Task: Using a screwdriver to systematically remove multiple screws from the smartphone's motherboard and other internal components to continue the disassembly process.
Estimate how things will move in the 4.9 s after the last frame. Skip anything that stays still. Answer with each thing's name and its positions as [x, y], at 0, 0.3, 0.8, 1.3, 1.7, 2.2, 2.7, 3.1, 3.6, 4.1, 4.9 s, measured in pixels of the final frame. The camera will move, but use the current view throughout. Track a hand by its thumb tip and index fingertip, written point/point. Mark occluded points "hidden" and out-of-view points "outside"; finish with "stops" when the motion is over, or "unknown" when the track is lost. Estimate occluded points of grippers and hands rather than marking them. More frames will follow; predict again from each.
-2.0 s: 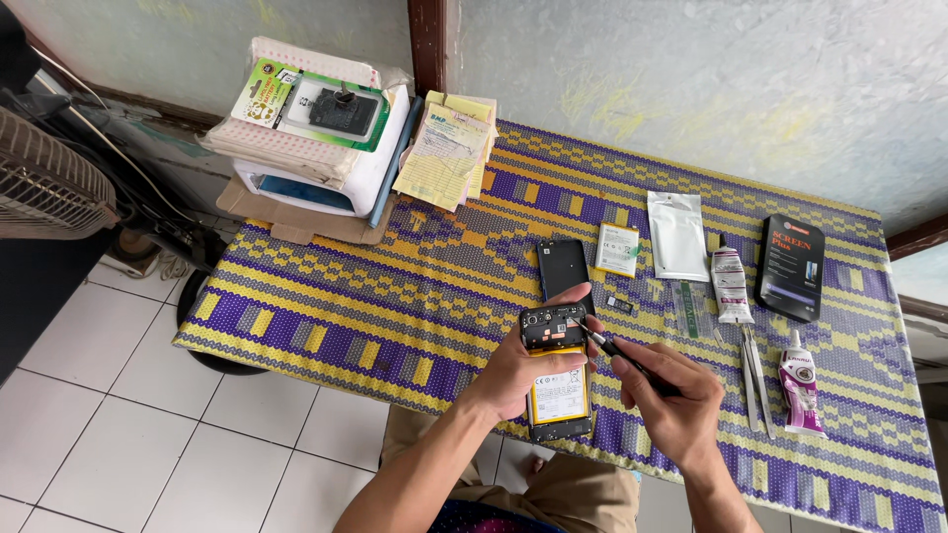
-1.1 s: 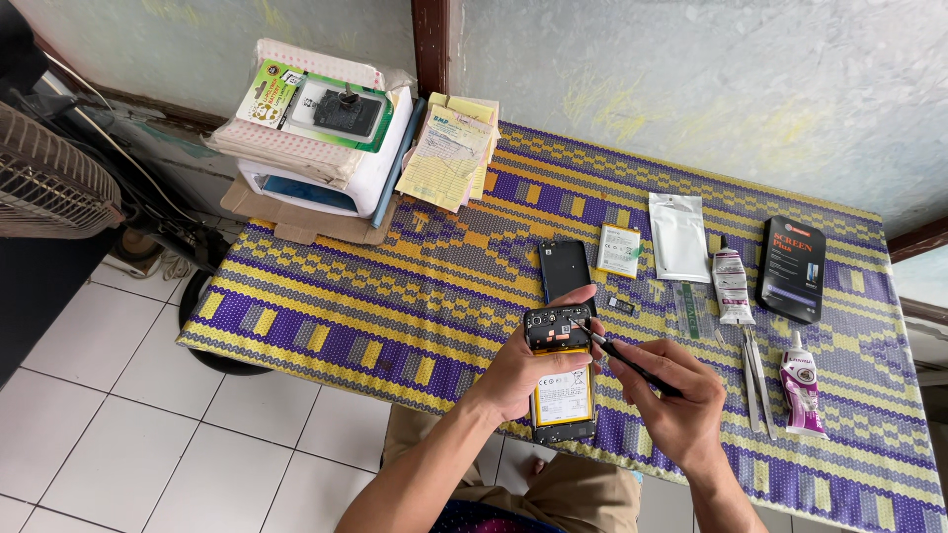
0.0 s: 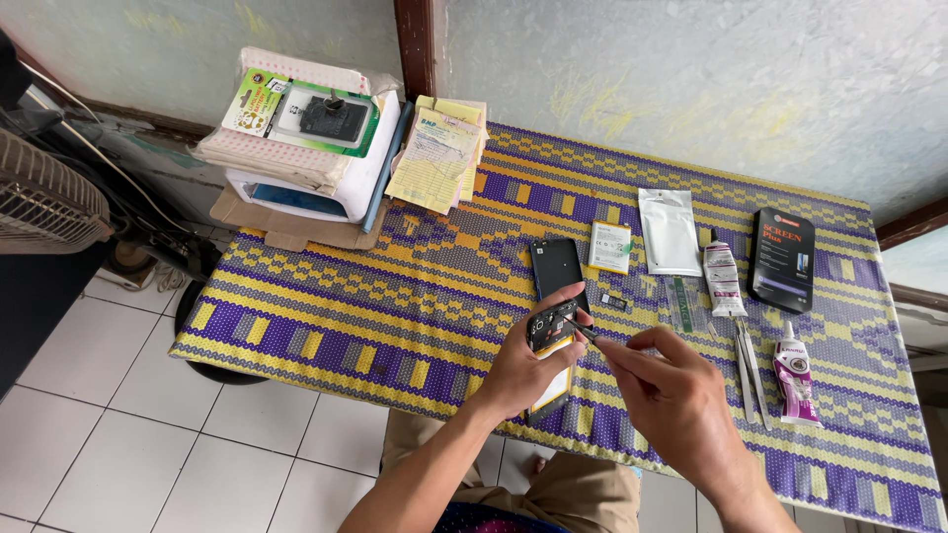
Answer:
opened smartphone with exposed battery: [552, 352] [554, 333] [546, 315] [540, 311] [536, 313] [535, 312] [534, 316] [534, 319] [525, 308] [511, 353] [525, 360]
black precision screwdriver: [610, 346] [612, 335] [599, 315] [595, 312] [592, 320] [593, 324] [602, 333] [587, 329] [602, 315] [601, 295] [601, 334]
left hand: [582, 350]/[584, 297] [580, 338]/[586, 290] [562, 317]/[570, 278] [560, 314]/[558, 287] [559, 314]/[559, 290] [557, 311]/[557, 289] [556, 312]/[561, 289] [556, 314]/[565, 293] [542, 305]/[549, 282] [526, 317]/[531, 291] [551, 341]/[547, 297]
right hand: [614, 369]/[602, 352] [607, 359]/[611, 333] [607, 330]/[605, 325] [605, 329]/[596, 320] [595, 344]/[587, 311] [591, 338]/[576, 316] [596, 346]/[585, 334] [592, 347]/[575, 349] [611, 325]/[585, 342] [598, 305]/[596, 290] [612, 349]/[600, 336]

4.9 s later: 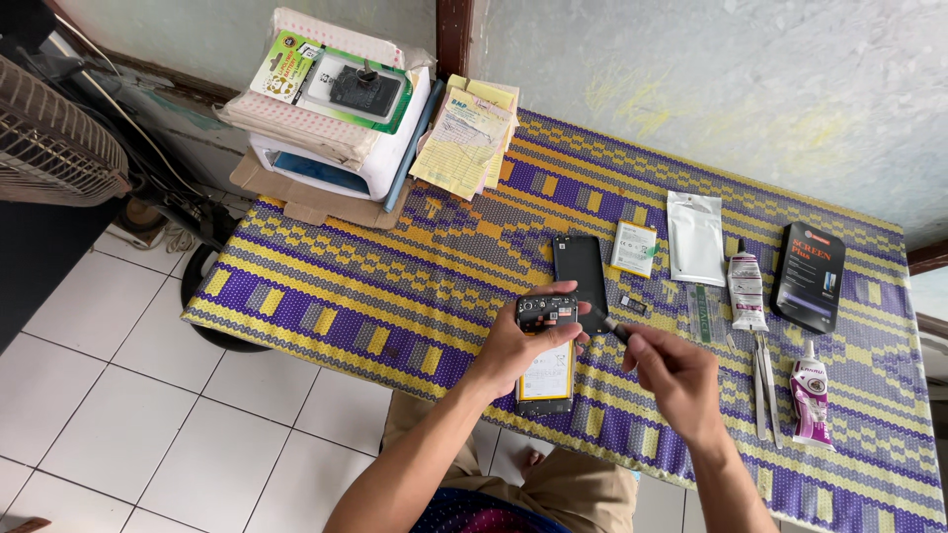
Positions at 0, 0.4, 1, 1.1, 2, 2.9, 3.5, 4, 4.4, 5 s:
opened smartphone with exposed battery: [547, 355] [551, 358] [551, 358] [551, 358] [545, 352] [553, 351] [562, 341] [558, 334] [559, 323] [556, 313]
black precision screwdriver: [625, 336] [628, 354] [627, 354] [627, 354] [651, 349] [630, 353] [625, 338] [623, 327] [622, 317] [620, 320]
left hand: [577, 339]/[575, 294] [583, 337]/[589, 308] [583, 333]/[591, 310] [582, 334]/[590, 310] [563, 307]/[569, 292] [588, 331]/[584, 301] [593, 343]/[591, 306] [583, 331]/[584, 291] [582, 325]/[585, 290] [576, 318]/[584, 287]
right hand: [636, 352]/[624, 338] [627, 363]/[621, 344] [623, 359]/[616, 342] [622, 360]/[616, 342] [642, 362]/[643, 339] [620, 355]/[616, 343] [622, 355]/[619, 338] [620, 349]/[621, 330] [616, 351]/[623, 317] [618, 336]/[614, 323]

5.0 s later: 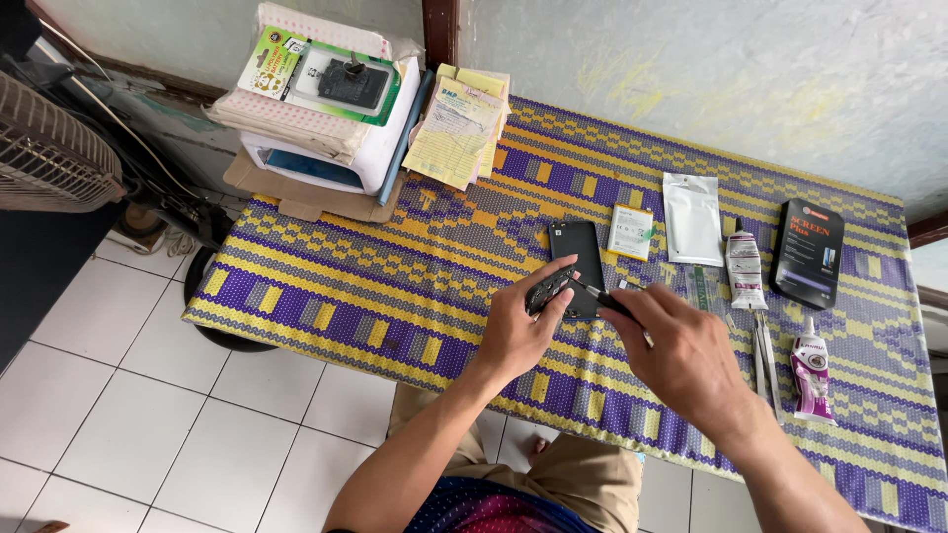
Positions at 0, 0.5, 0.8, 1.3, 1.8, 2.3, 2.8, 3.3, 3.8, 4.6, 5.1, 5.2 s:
opened smartphone with exposed battery: [550, 299] [549, 293] [549, 294] [548, 299] [519, 318] [529, 324] [561, 343] [563, 343] [564, 341] [564, 342] [556, 332] [554, 331]
black precision screwdriver: [613, 303] [614, 311] [616, 311] [617, 308] [603, 315] [611, 308] [606, 335] [604, 335] [615, 340] [601, 301] [592, 287] [592, 285]
left hand: [570, 304]/[576, 272] [566, 294]/[572, 262] [568, 297]/[567, 277] [570, 298]/[574, 281] [529, 293]/[520, 276] [542, 307]/[526, 258] [585, 331]/[577, 286] [582, 324]/[580, 289] [582, 324]/[581, 288] [592, 332]/[586, 279] [583, 309]/[581, 274] [577, 304]/[576, 270]
right hand: [611, 320]/[607, 307] [607, 329]/[603, 302] [607, 327]/[605, 307] [616, 323]/[606, 309] [598, 326]/[597, 306] [609, 328]/[610, 309] [608, 352]/[605, 332] [606, 350]/[604, 330] [605, 353]/[607, 331] [616, 316]/[604, 320] [604, 299]/[596, 303] [605, 299]/[596, 301]

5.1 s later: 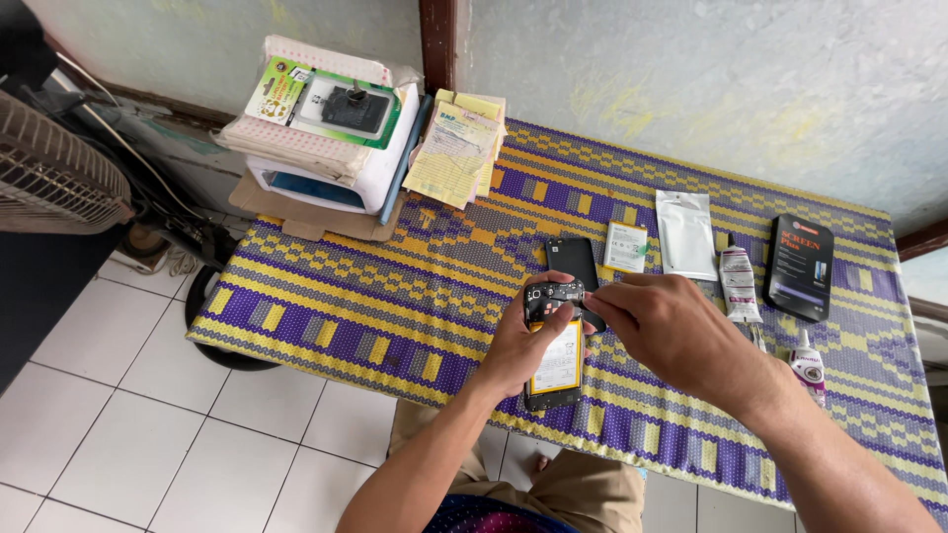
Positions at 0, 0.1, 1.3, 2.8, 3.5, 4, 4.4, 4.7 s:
opened smartphone with exposed battery: [554, 345] [552, 344] [552, 343] [546, 306] [531, 328] [503, 333] [495, 325] [491, 320]
black precision screwdriver: [588, 301] [580, 300] [621, 316] [630, 325] [710, 262] [670, 306] [654, 303] [654, 303]
left hand: [580, 322]/[578, 288] [574, 317]/[573, 284] [579, 341]/[565, 294] [562, 312]/[562, 267] [550, 308]/[540, 265] [522, 313]/[507, 279] [513, 306]/[482, 277] [510, 305]/[468, 252]
right hand: [600, 312]/[592, 316] [601, 312]/[592, 314] [596, 319]/[568, 286] [591, 324]/[578, 310] [695, 284]/[686, 261] [673, 317]/[675, 311] [610, 318]/[612, 318] [602, 320]/[606, 324]

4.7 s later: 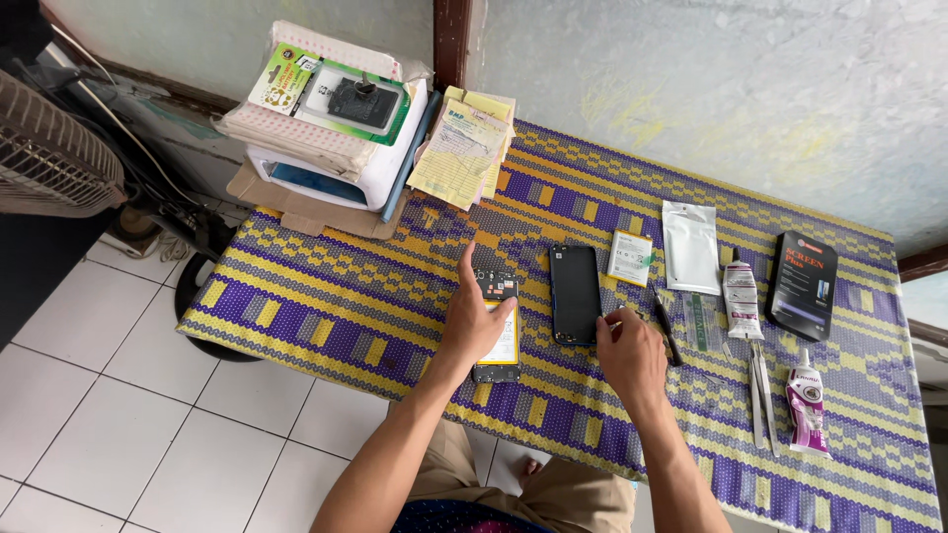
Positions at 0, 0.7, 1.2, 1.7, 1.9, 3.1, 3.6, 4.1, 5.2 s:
black phone back cover: [575, 295] [621, 303] [602, 344] [587, 336] [585, 334] [577, 332] [575, 331] [578, 331] [586, 331]
left hand: [515, 313]/[474, 256] [519, 313]/[479, 258] [553, 334]/[590, 306] [556, 340]/[570, 303] [556, 338]/[570, 301] [561, 340]/[572, 299] [557, 328]/[573, 290] [560, 332]/[573, 292] [564, 337]/[576, 293]
right hand: [605, 331]/[608, 334] [656, 325]/[655, 326] [638, 339]/[629, 339] [594, 381]/[592, 382] [592, 374]/[591, 379] [593, 378]/[596, 376] [674, 328]/[680, 327] [612, 337]/[613, 335] [590, 376]/[590, 376]

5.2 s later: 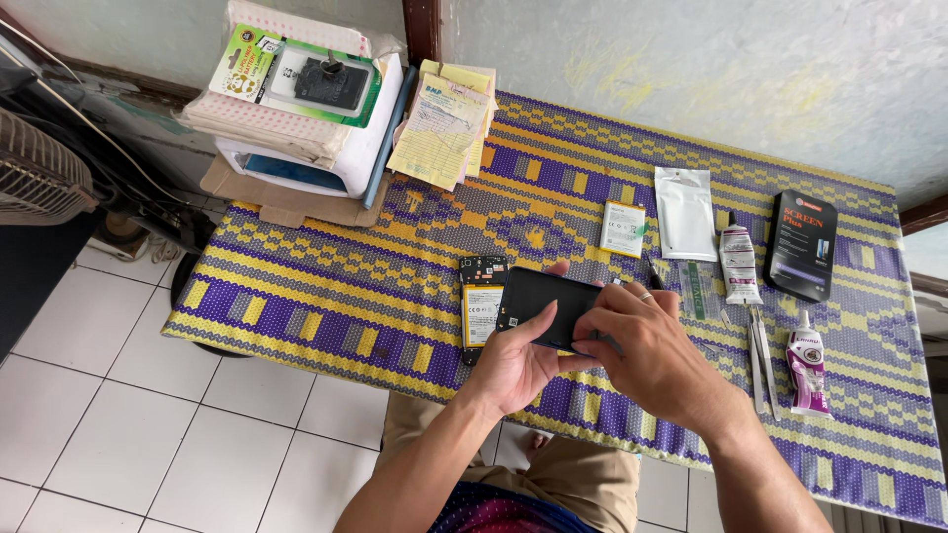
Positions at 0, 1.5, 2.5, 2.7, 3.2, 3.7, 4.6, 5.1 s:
black phone back cover: [569, 312] [568, 316] [569, 323] [569, 323] [570, 326] [571, 325] [574, 330] [573, 333]
left hand: [554, 315]/[565, 269] [551, 313]/[562, 270] [551, 325]/[559, 284] [552, 324]/[559, 284] [557, 329]/[564, 289] [559, 328]/[564, 288] [559, 321]/[570, 301] [560, 327]/[569, 292]
right hand: [584, 354]/[584, 354] [667, 299]/[662, 284] [645, 328]/[642, 314] [635, 332]/[635, 319] [619, 319]/[618, 321] [613, 316]/[612, 309] stops

